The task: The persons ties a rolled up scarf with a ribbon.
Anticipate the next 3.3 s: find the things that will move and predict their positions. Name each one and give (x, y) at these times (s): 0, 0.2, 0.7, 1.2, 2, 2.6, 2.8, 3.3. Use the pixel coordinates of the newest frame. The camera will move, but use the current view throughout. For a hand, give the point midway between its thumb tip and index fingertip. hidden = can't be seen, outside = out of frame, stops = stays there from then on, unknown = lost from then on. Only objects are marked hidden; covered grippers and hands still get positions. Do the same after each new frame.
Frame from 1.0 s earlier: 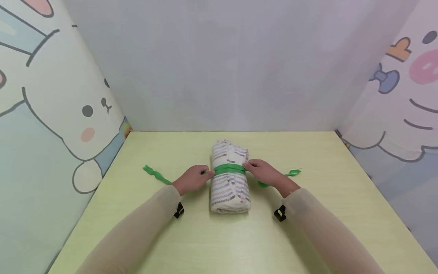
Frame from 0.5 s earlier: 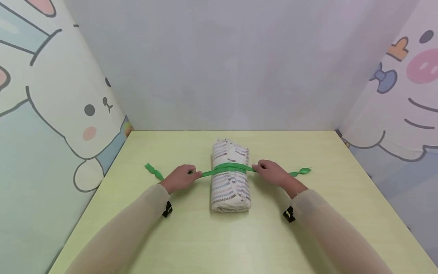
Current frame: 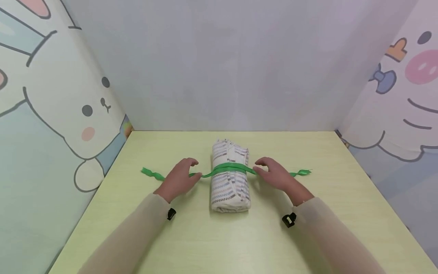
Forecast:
left hand: (199, 171) (202, 171) (201, 180) (202, 180) (199, 169) (194, 166) (193, 165) (199, 161)
right hand: (255, 167) (256, 166) (253, 177) (253, 175) (258, 168) (262, 163) (263, 162) (260, 160)

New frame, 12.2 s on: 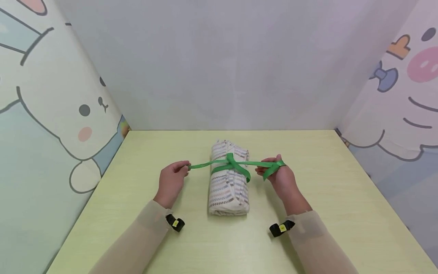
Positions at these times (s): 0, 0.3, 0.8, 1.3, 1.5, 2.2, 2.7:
left hand: (187, 165) (173, 169) (163, 173) (175, 171) (201, 172) (213, 173) (214, 170)
right hand: (271, 158) (276, 161) (282, 164) (280, 160) (256, 160) (241, 170) (241, 163)

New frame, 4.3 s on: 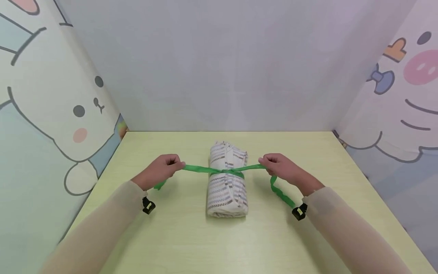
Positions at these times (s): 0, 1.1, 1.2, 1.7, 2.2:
left hand: (178, 169) (156, 181) (155, 180) (152, 182) (154, 186)
right hand: (267, 166) (286, 175) (287, 174) (291, 172) (286, 176)

